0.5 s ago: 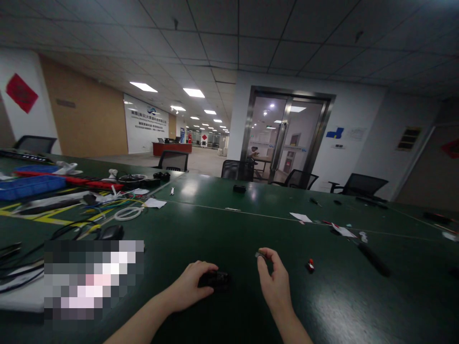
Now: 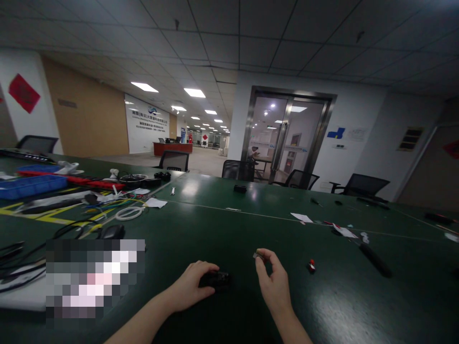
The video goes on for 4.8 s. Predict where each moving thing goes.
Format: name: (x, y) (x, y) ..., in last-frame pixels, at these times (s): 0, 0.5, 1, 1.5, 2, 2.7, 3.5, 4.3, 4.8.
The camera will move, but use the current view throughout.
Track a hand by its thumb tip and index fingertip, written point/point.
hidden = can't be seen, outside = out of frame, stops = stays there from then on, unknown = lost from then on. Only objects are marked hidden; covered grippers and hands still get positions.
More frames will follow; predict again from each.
small dark metallic part: (255, 255) (247, 258) (225, 272) (221, 282) (221, 283) (222, 284) (222, 281) (221, 275) (221, 274)
left hand: (211, 293)/(219, 271) (211, 293)/(219, 271) (211, 294)/(220, 271) (212, 292)/(218, 272) (212, 292)/(218, 272) (211, 292)/(219, 271) (212, 290)/(219, 271) (212, 276)/(217, 274) (213, 274)/(217, 273)
right hand: (258, 257)/(256, 252) (248, 263)/(246, 256) (229, 281)/(225, 271) (224, 288)/(218, 282) (225, 287)/(219, 281) (223, 291)/(217, 283) (231, 290)/(227, 269) (228, 281)/(226, 271) (228, 278)/(225, 270)

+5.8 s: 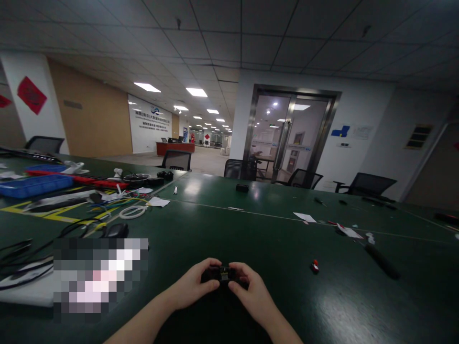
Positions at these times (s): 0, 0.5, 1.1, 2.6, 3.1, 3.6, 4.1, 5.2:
small dark metallic part: (224, 276) (225, 277) (226, 279) (253, 252) (257, 251) (257, 250) (260, 250) (252, 254)
right hand: (232, 284)/(229, 266) (228, 288)/(224, 271) (230, 286)/(224, 277) (254, 256)/(254, 247) (260, 254)/(260, 245) (260, 254)/(260, 245) (262, 254)/(261, 244) (252, 259)/(251, 253)

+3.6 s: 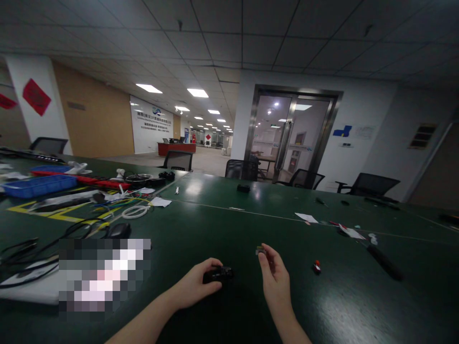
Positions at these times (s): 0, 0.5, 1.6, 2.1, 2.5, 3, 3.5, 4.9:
small dark metallic part: (259, 250) (261, 250) (253, 254) (242, 262) (230, 276) stops
right hand: (262, 254)/(262, 245) (263, 254)/(263, 244) (254, 259)/(252, 253) (244, 268)/(242, 258) (233, 284)/(228, 275) (234, 287)/(228, 279) (233, 287)/(226, 279) (233, 287)/(230, 264)

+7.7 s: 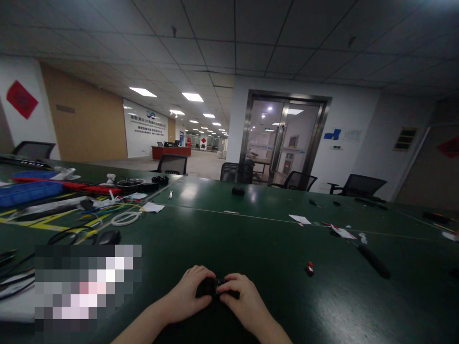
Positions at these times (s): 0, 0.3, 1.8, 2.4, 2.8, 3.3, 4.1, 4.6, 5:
small dark metallic part: (219, 290) (219, 289) (218, 289) (219, 288) (221, 282) (230, 268) (249, 254) (253, 253) (255, 253)
right hand: (224, 299)/(216, 291) (223, 300)/(215, 291) (222, 296)/(217, 288) (222, 296)/(217, 287) (226, 288)/(222, 279) (234, 275)/(230, 264) (251, 261)/(250, 250) (255, 259)/(255, 250) (255, 259)/(259, 249)

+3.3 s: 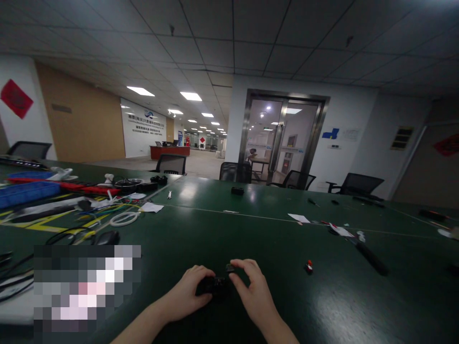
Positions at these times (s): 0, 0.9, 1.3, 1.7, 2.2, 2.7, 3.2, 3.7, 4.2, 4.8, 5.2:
small dark metallic part: (230, 268) (249, 253) (254, 252) (255, 252) (254, 253) (252, 253) (219, 278) (218, 287) (217, 282) (217, 282) (218, 276)
left hand: (207, 299)/(216, 281) (207, 299)/(216, 279) (207, 298)/(216, 278) (207, 299)/(216, 277) (206, 297)/(217, 274) (206, 295)/(217, 274) (206, 294)/(217, 275) (207, 294)/(217, 273) (205, 292)/(215, 269) (207, 293)/(215, 279) (208, 287)/(213, 266)
right hand: (235, 274)/(230, 263) (251, 260)/(250, 249) (255, 258)/(256, 249) (256, 258)/(259, 248) (254, 260)/(255, 251) (252, 260)/(253, 250) (224, 284)/(218, 275) (222, 294)/(216, 284) (227, 294)/(222, 273) (225, 291)/(222, 274) (225, 285)/(221, 276)

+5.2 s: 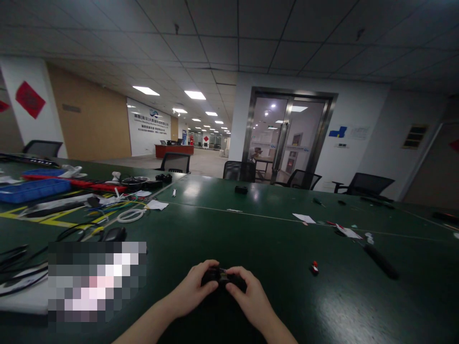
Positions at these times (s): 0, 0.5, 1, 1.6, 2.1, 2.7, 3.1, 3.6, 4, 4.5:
left hand: (213, 286)/(218, 265) (213, 287)/(218, 266) (213, 287)/(218, 267) (213, 287)/(220, 270) (215, 288)/(219, 268) (215, 289)/(222, 270) (215, 290)/(222, 272) (214, 289)/(221, 272) (214, 292)/(222, 274) (212, 293)/(220, 276)

